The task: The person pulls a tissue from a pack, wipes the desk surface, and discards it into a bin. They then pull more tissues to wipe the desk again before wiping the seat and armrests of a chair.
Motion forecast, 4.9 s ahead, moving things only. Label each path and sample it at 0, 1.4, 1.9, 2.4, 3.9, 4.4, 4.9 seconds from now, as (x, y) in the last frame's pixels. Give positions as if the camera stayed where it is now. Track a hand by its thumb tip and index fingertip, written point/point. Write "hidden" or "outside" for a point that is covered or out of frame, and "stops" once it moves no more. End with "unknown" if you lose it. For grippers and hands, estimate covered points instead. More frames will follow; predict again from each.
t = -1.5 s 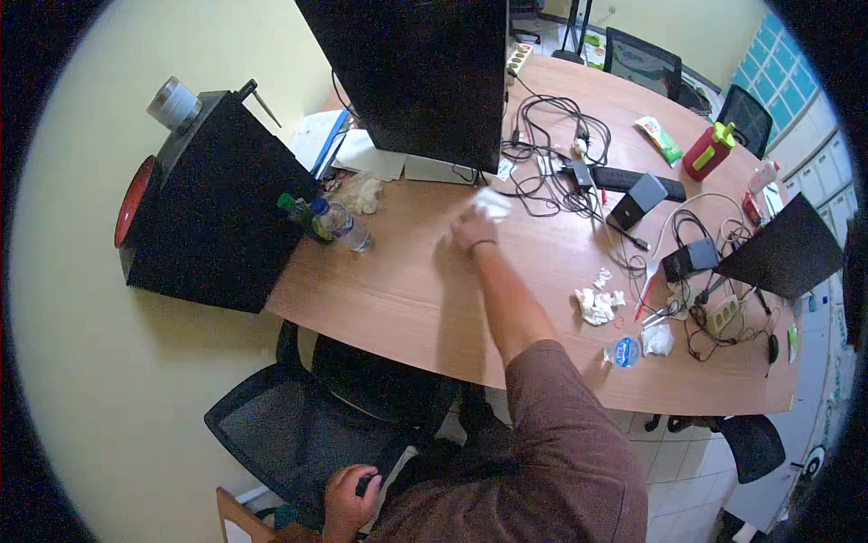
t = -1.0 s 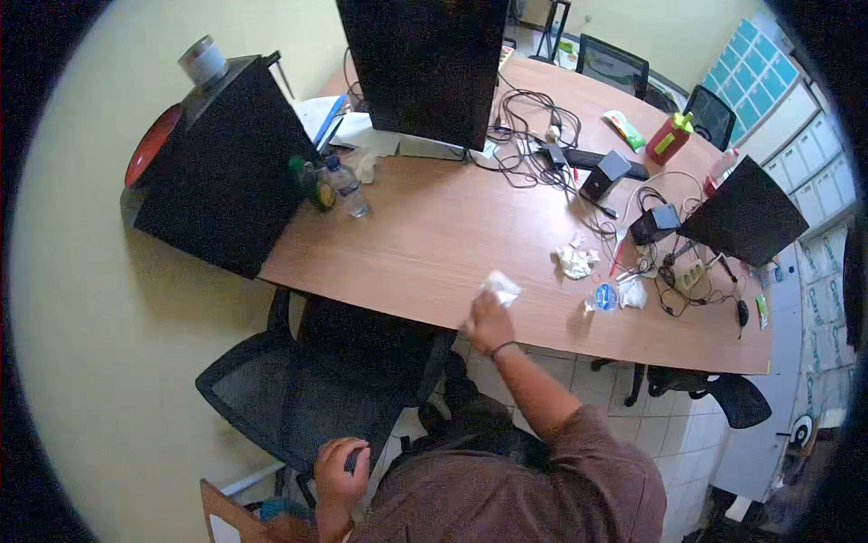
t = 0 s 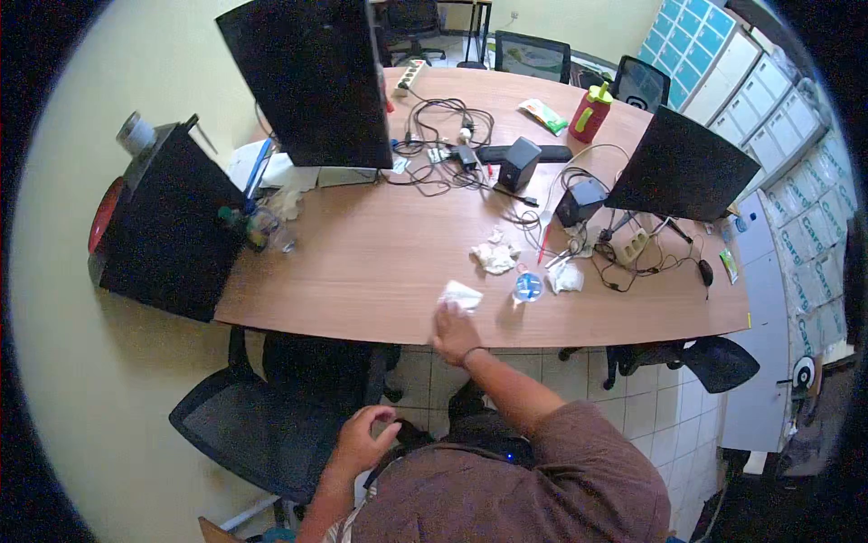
folded white tissue: (461, 296) (439, 199) (473, 187) (482, 213) (498, 244) (511, 258) (511, 258)
left hand: (396, 426)/(390, 410) (445, 215)/(441, 202) (474, 203)/(472, 189) (473, 225)/(480, 219) (500, 263)/(501, 251) (548, 234)/(538, 232) (673, 400)/(674, 387)
right hand: (432, 334)/(440, 304) (542, 459)/(542, 457) (527, 470)/(527, 467) (520, 478)/(520, 475) (533, 476)/(532, 478) (550, 502)/(554, 497) (590, 502)/(587, 497)

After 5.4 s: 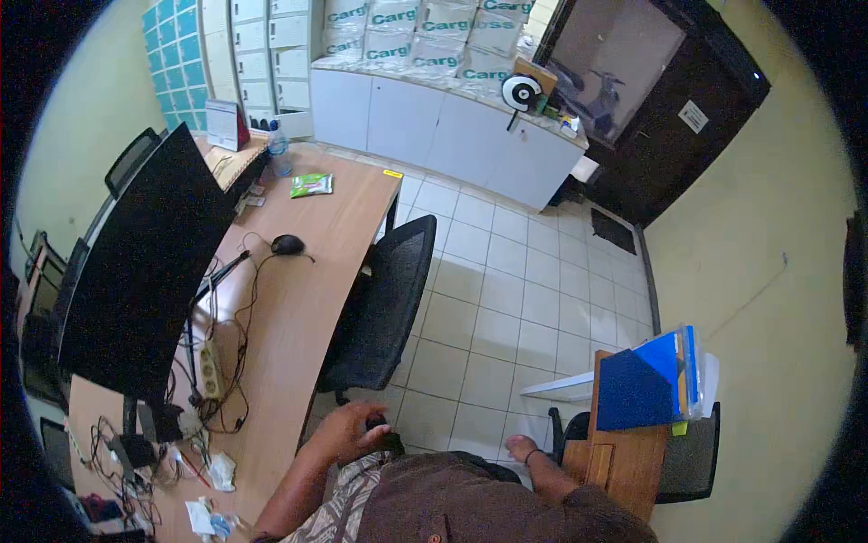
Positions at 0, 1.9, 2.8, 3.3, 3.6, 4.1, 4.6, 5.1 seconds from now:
yellow and blue tissue pack: (571, 124) (571, 124) (566, 124) (518, 134) (537, 206) (537, 259) (514, 344) (474, 495)
white tissue wad: hidden hidden hidden hidden hidden (506, 254) (467, 332) (354, 450)
left hand: (384, 425)/(378, 404) (502, 189)/(489, 185) (509, 256)/(505, 265) (521, 211)/(508, 224) (539, 216)/(513, 220) (545, 277)/(508, 273) (525, 362)/(488, 365) (482, 515)/(450, 506)
right hand: (504, 452)/(502, 442) (549, 195)/(548, 196) (559, 128)/(559, 131) (524, 136)/(523, 142) (547, 195)/(541, 202) (512, 241)/(496, 242) (485, 321)/(468, 333) (347, 431)/(336, 444)

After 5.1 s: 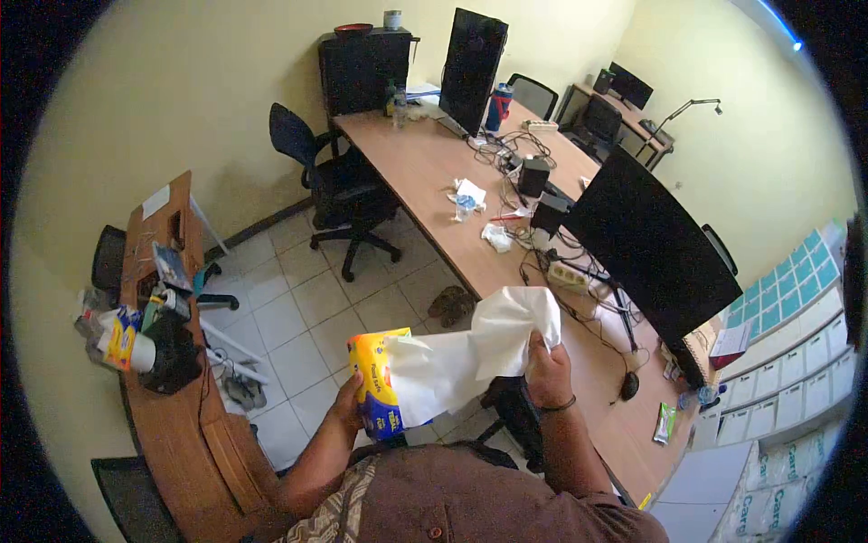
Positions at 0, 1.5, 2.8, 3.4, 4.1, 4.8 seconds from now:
yellow and blue tissue pack: (385, 383) (530, 288) (525, 301) stops
white tissue wad: (513, 330) (523, 276) (503, 203) (479, 200) (454, 184) (472, 178)
white tissue sheet: (437, 373) (587, 320) stops
left hand: (361, 370)/(384, 362) (517, 282)/(526, 272) (419, 201)/(417, 202) (396, 203)/(393, 204) (370, 213)/(365, 217) (336, 243)/(332, 249)
right hand: (534, 333)/(524, 321) (532, 282)/(531, 281) (504, 210)/(510, 205) (485, 202)/(491, 200) (457, 194)/(451, 179) (473, 181)/(474, 174)

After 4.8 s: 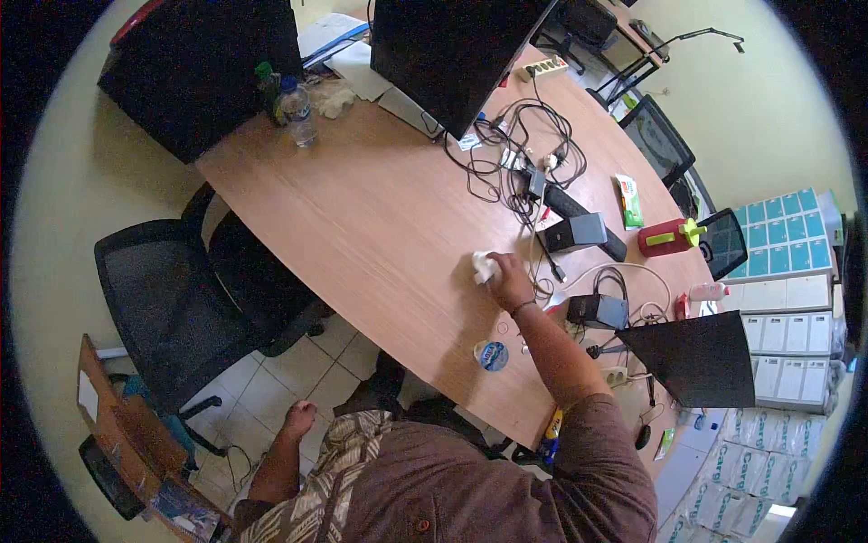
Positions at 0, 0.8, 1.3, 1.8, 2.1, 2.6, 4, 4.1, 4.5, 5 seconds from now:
white tissue wad: (484, 267) (530, 283) (574, 484) outside outside outside outside outside outside outside
left hand: (315, 401)/(314, 407) (316, 374)/(318, 378) (356, 379)/(350, 378) (389, 438)/(388, 429) (439, 448)/(436, 438) (526, 522)/(528, 514) (594, 540)/(593, 538) (594, 542)/(592, 540) outside outside
right hand: (487, 274)/(486, 256) (557, 263)/(539, 252) (608, 517)/(608, 510) outside outside outside outside outside outside outside

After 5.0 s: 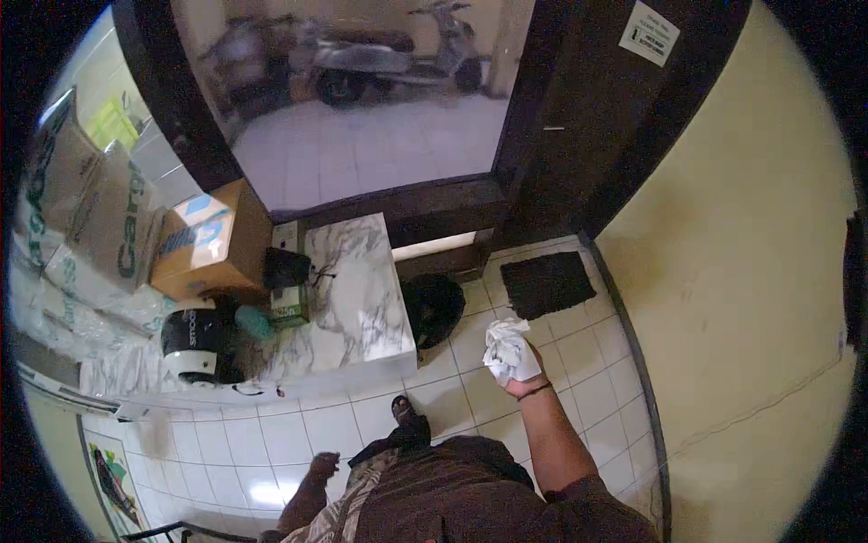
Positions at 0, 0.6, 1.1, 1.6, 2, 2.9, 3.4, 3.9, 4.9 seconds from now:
white tissue wad: (509, 350) (474, 301) (445, 305) (445, 309) (445, 309) (445, 309) (445, 309) (445, 309) hidden
left hand: (341, 454)/(342, 453) (354, 452)/(354, 454) (420, 506)/(418, 514) (424, 511)/(422, 514) (401, 502)/(406, 503) (436, 474)/(433, 476) (431, 444)/(422, 447) (482, 471)/(474, 472) (623, 497)/(617, 500)
right hand: (509, 330)/(505, 324) (472, 269)/(467, 269) (438, 286)/(435, 294) (452, 311)/(451, 315) (547, 387)/(547, 388) (563, 318)/(563, 324) (505, 311)/(504, 307) (500, 291)/(499, 281) (536, 341)/(536, 337)

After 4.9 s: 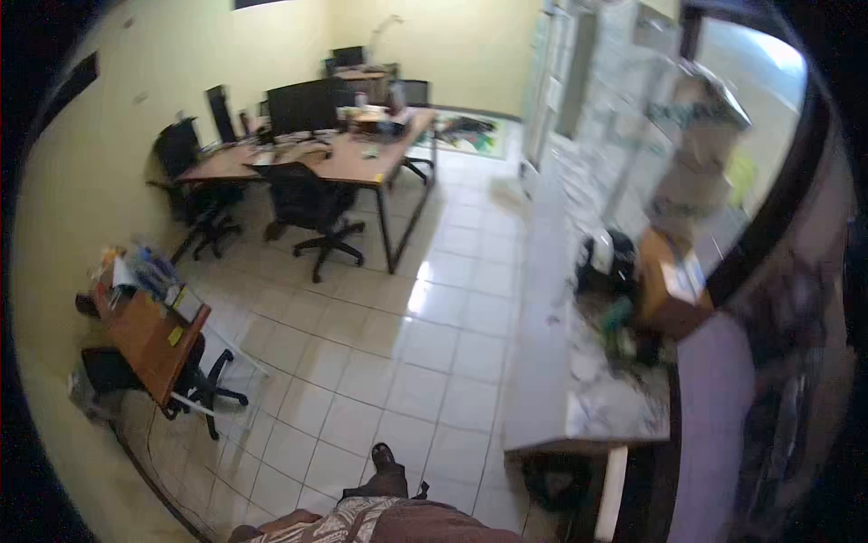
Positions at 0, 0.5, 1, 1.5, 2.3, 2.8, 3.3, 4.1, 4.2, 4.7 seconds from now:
white tissue sheet: hidden (295, 153) (295, 153) (295, 153) (295, 153) (295, 153) (223, 148) (218, 161) (224, 159) (238, 159)
left hand: (320, 519)/(319, 513) (300, 419)/(301, 428) (286, 398)/(289, 406) (272, 353)/(272, 359) (226, 285)/(230, 290) (212, 275)/(213, 282) (202, 203)/(204, 203) (218, 158)/(220, 160) (221, 156)/(224, 158) (222, 144)/(224, 146)
right hand: (511, 529)/(513, 530) (464, 436)/(466, 428) (440, 333)/(446, 336) (302, 224)/(305, 226) (295, 159)/(303, 153) (302, 155)/(309, 154) (217, 152)/(219, 153) (220, 156)/(219, 154) (226, 155)/(225, 154) (238, 156)/(240, 157)

